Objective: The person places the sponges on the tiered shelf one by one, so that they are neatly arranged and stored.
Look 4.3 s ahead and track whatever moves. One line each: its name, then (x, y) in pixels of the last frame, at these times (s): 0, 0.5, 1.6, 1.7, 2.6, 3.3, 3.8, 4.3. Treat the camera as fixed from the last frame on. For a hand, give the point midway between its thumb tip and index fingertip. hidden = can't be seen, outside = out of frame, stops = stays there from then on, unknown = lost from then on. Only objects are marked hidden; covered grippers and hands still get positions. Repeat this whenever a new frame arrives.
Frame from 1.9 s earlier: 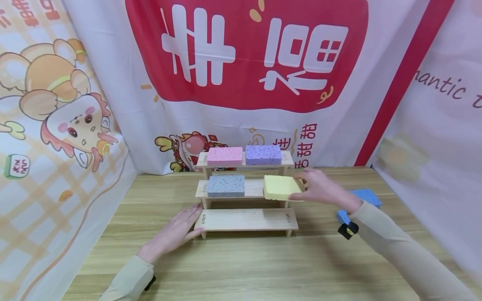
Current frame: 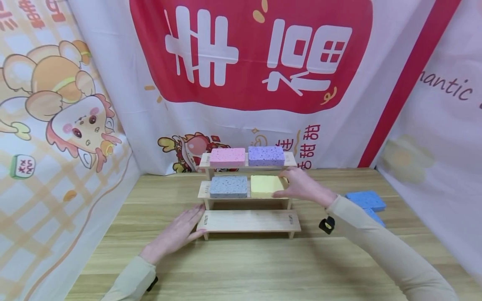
right hand: (271, 187) (271, 187) (270, 187) (270, 187) (275, 185) (290, 181) (306, 182) (330, 191)

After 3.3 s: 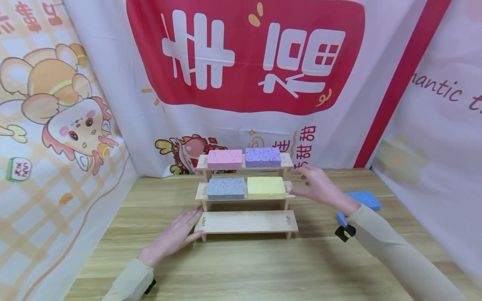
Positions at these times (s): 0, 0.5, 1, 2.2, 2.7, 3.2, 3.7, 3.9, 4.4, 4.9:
blue speckled sponge: (343, 220) (343, 220) (343, 220) (358, 220) (358, 220) (355, 221) stops
right hand: (287, 181) (302, 182) (326, 191) (364, 212) (363, 215) (362, 218) (358, 220) stops

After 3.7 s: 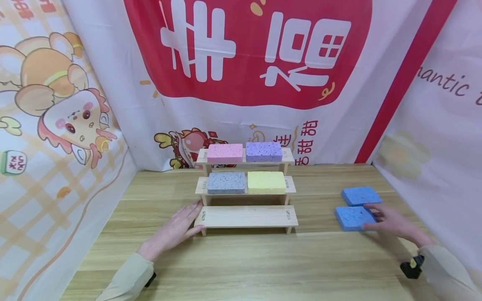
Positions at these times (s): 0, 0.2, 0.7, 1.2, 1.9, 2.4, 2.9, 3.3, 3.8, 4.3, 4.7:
blue speckled sponge: (355, 218) (355, 218) (354, 219) (354, 219) (347, 212) (336, 211) (328, 211) (317, 213) (302, 215) (282, 217) (266, 218)
right hand: (359, 216) (358, 217) (357, 219) (356, 219) (350, 213) (340, 212) (331, 212) (320, 213) (305, 214) (287, 215) (271, 216)

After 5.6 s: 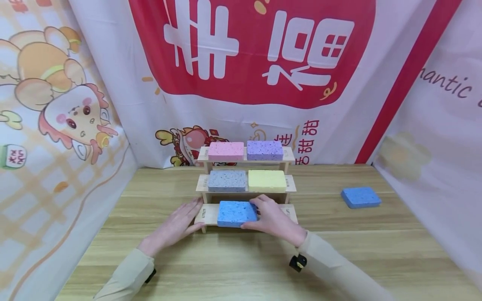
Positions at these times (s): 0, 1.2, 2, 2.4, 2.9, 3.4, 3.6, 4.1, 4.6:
blue speckled sponge: (237, 214) (227, 212) stops
right hand: (242, 212) (231, 210) (230, 211) (232, 211) (246, 212) (274, 206) (291, 199) (324, 188) (346, 190)

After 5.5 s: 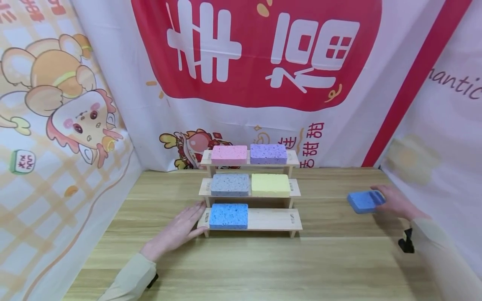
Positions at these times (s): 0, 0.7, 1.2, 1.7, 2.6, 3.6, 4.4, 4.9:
blue sponge: (367, 201) (365, 201) (365, 202) (365, 203) (361, 210) (342, 213) (322, 217) (302, 219)
right hand: (369, 198) (367, 198) (367, 202) (367, 204) (362, 211) (344, 214) (323, 217) (304, 219)

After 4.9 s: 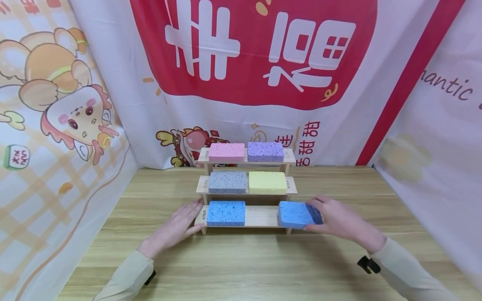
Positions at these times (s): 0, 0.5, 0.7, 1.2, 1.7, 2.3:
blue sponge: (300, 215) (283, 215) (278, 216) (271, 214) (268, 213) (267, 214)
right hand: (301, 216) (284, 216) (279, 217) (272, 214) (268, 213) (268, 214)

